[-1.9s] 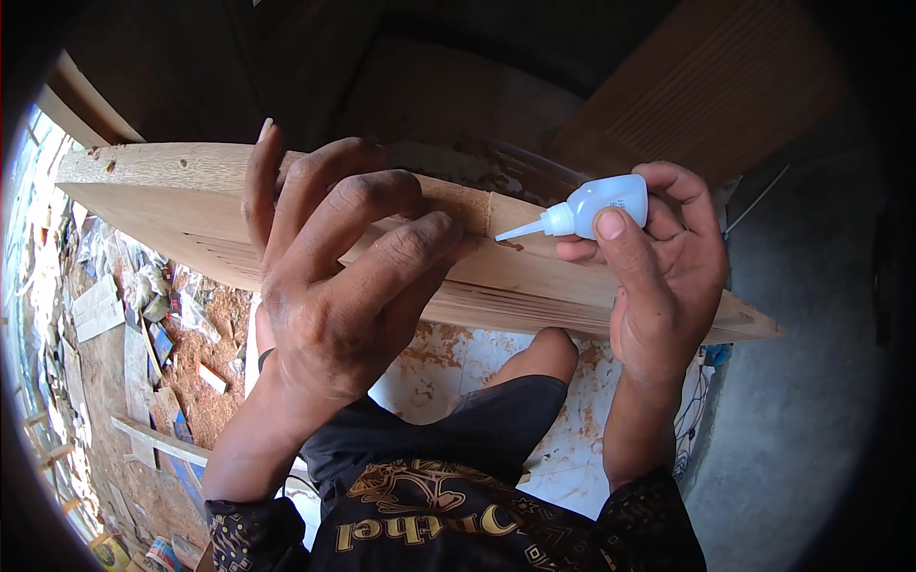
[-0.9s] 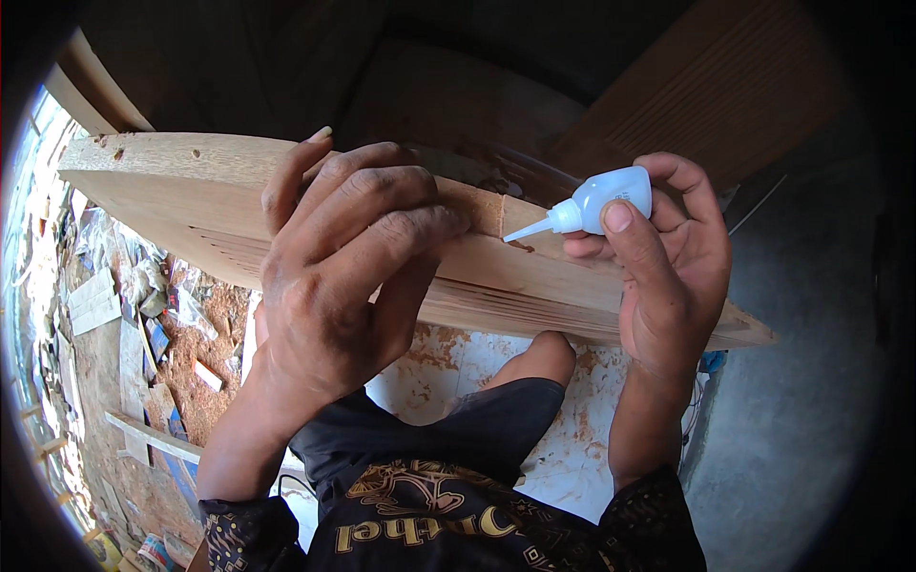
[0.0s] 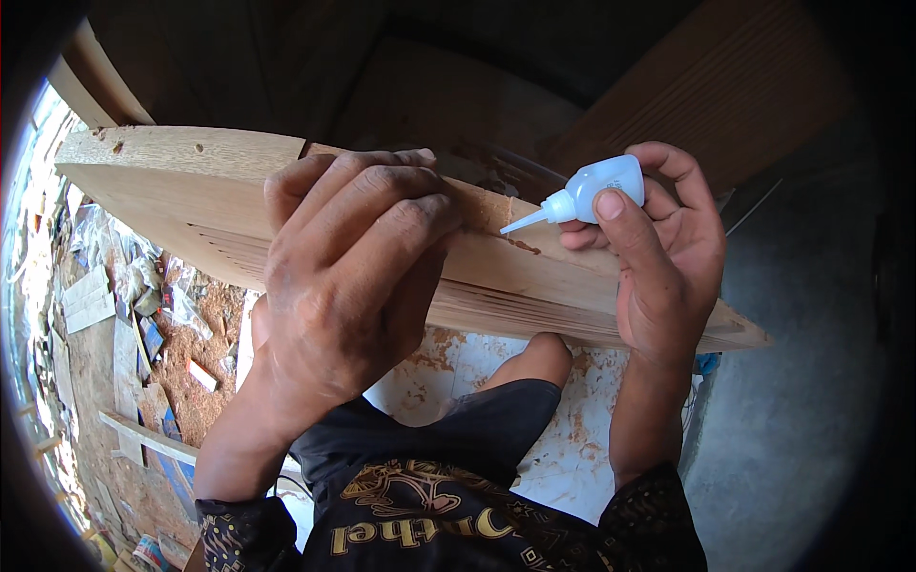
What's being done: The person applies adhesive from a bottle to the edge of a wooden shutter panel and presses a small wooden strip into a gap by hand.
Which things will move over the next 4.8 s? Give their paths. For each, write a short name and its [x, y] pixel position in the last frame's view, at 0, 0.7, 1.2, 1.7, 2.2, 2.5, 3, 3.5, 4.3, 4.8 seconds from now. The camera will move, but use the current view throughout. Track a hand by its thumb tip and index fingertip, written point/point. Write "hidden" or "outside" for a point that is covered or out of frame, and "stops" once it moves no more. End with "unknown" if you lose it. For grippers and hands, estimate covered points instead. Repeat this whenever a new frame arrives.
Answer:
small translucent glue bottle: [600, 190] [605, 194] [625, 220] [624, 219] [625, 219] [626, 223] [627, 223] [626, 215] [610, 207] [609, 207]
left hand: [432, 232]/[448, 213] [461, 252]/[467, 228] [447, 255]/[459, 227] [449, 251]/[459, 230] [449, 251]/[459, 232] [455, 253]/[460, 229] [455, 254]/[462, 228] [456, 252]/[466, 228] stops
right hand: [609, 191]/[623, 150] [620, 195]/[627, 152] [636, 221]/[648, 182] [635, 220]/[648, 182] [636, 223]/[649, 180] [636, 228]/[653, 182] [635, 231]/[654, 180] [636, 224]/[652, 171] [617, 214]/[637, 167] [619, 214]/[636, 167]

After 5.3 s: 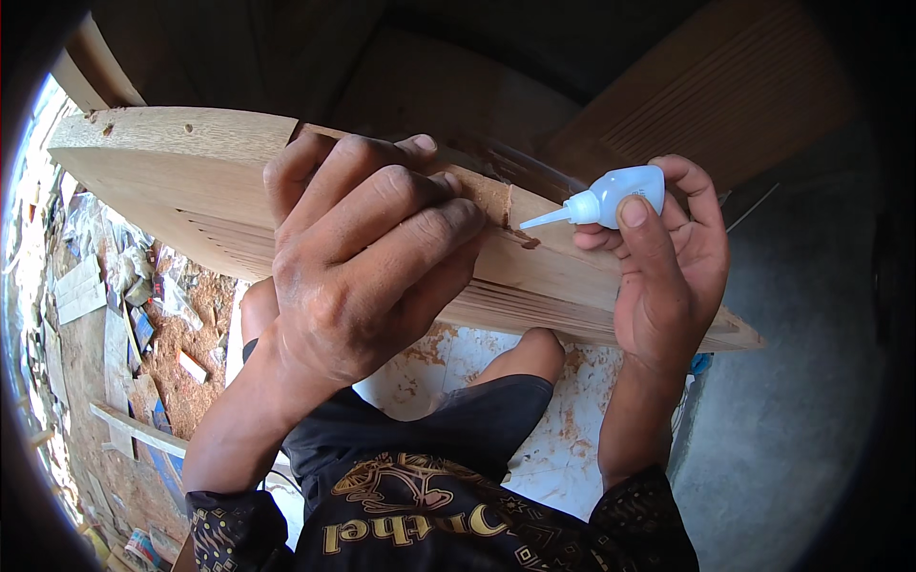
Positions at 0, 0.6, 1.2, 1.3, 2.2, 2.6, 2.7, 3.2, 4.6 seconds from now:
small translucent glue bottle: [621, 196] [583, 149] [583, 152] [581, 153] [565, 151] [559, 160] [562, 163] [616, 185] [580, 268]
left hand: [454, 236]/[470, 210] [422, 220]/[447, 195] [424, 221]/[442, 204] [425, 223]/[443, 206] [428, 226]/[442, 210] [428, 243]/[440, 222] [428, 244]/[441, 223] [422, 243]/[443, 216] [406, 226]/[444, 194]
right hand: [631, 201]/[645, 158] [604, 144]/[595, 106] [603, 147]/[594, 108] [603, 147]/[594, 107] [575, 150]/[574, 115] [571, 160]/[569, 121] [572, 160]/[568, 122] [631, 189]/[639, 132] [549, 292]/[635, 256]

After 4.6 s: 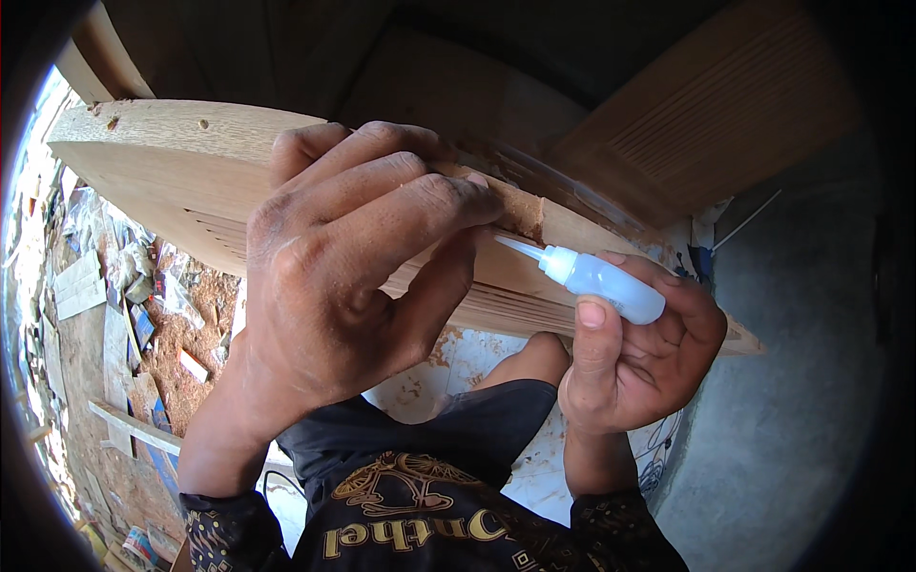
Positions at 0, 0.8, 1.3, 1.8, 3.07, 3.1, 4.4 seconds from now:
small translucent glue bottle: [607, 283] [640, 301] [660, 312] [639, 296] [612, 259] [612, 259] [633, 283]
left hand: [435, 237]/[479, 207] [441, 234]/[474, 204] [445, 225]/[479, 197] [348, 190]/[354, 129] unknown
right hand: [575, 307]/[660, 274] [621, 323]/[694, 294] [649, 334]/[707, 296] [618, 320]/[691, 279] [595, 281]/[672, 240] [596, 281]/[673, 239] [626, 302]/[684, 265]

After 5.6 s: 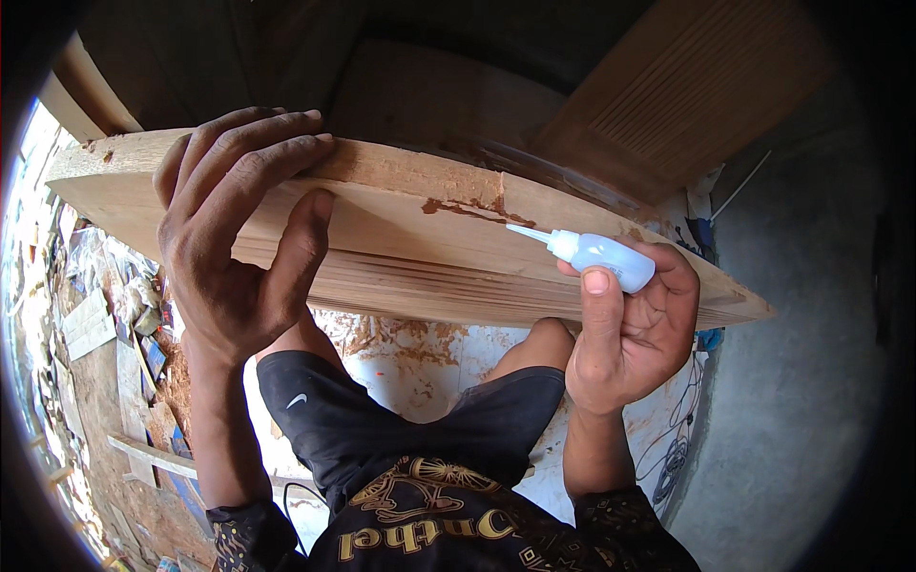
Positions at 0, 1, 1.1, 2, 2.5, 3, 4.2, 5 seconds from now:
small translucent glue bottle: [605, 259] [613, 227] [613, 226] [621, 233] [654, 255] [690, 293] [745, 288] hidden
right hand: [588, 278]/[638, 242] [609, 240]/[639, 205] [608, 239]/[637, 203] [618, 245]/[642, 216] [669, 271]/[675, 232] [702, 312]/[695, 272] [728, 311]/[717, 282] unknown

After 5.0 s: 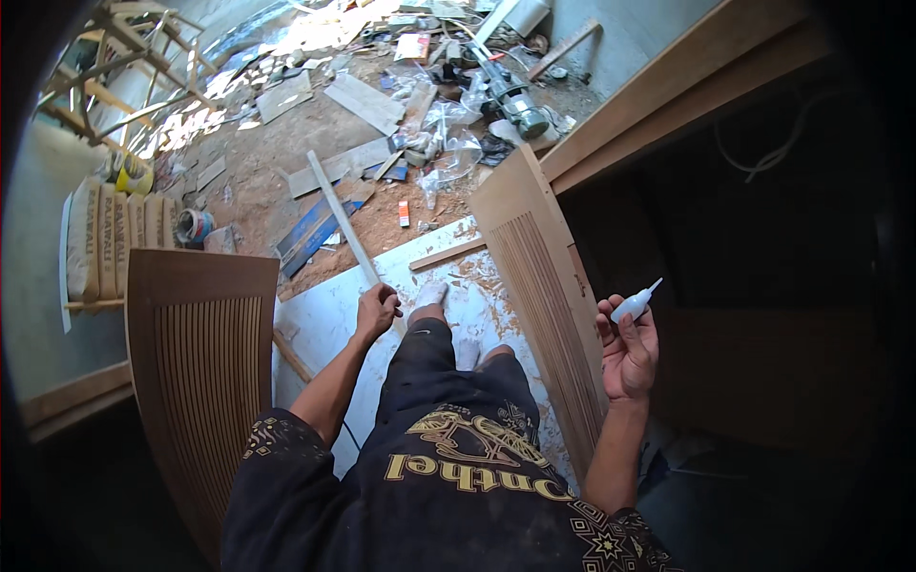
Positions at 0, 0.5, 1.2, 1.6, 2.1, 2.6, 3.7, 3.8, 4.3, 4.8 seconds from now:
small translucent glue bottle: [633, 305] [445, 298] [163, 425] [78, 384] hidden hidden hidden hidden hidden [134, 437]
left hand: [395, 298]/[398, 300] [351, 453]/[358, 452] [245, 525]/[243, 520] [200, 528]/[202, 525] [145, 415]/[147, 415] [175, 360]/[178, 362] [168, 354]/[165, 356] [166, 354]/[164, 356] [138, 396]/[138, 397] [136, 449]/[129, 439]
right hand: [628, 317]/[631, 300] [443, 318]/[438, 294] [161, 432]/[161, 419] [80, 386]/[79, 377] [52, 318]/[48, 323] [47, 349]/[40, 354] [55, 342]/[47, 346] [56, 343]/[47, 346] [60, 342]/[54, 348] [132, 435]/[134, 430]

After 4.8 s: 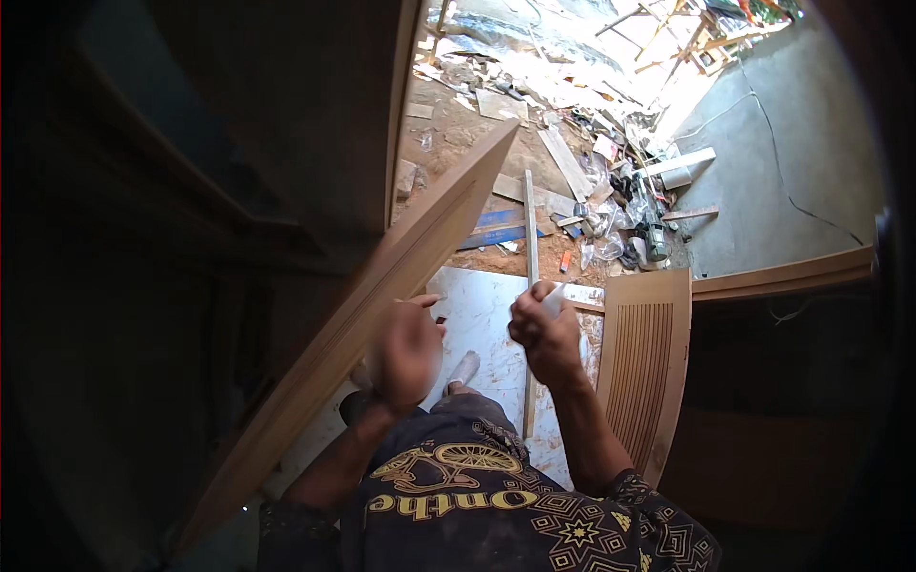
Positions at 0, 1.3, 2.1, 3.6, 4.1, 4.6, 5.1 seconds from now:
small translucent glue bottle: [551, 303] [559, 111] [519, 117] stops
thin wooden strip: hidden [528, 119] [504, 136] hidden hidden hidden hidden
left hand: [440, 326]/[435, 304] [512, 148]/[495, 131] [497, 141]/[493, 142] [509, 146]/[501, 135] [505, 147]/[500, 138] [518, 163]/[502, 141] [521, 161]/[505, 140]
right hand: [522, 301]/[538, 296] [540, 119]/[552, 116] [511, 132]/[518, 123] [511, 132]/[518, 126] [508, 130]/[517, 126] [511, 130]/[515, 126] [516, 133]/[520, 125]

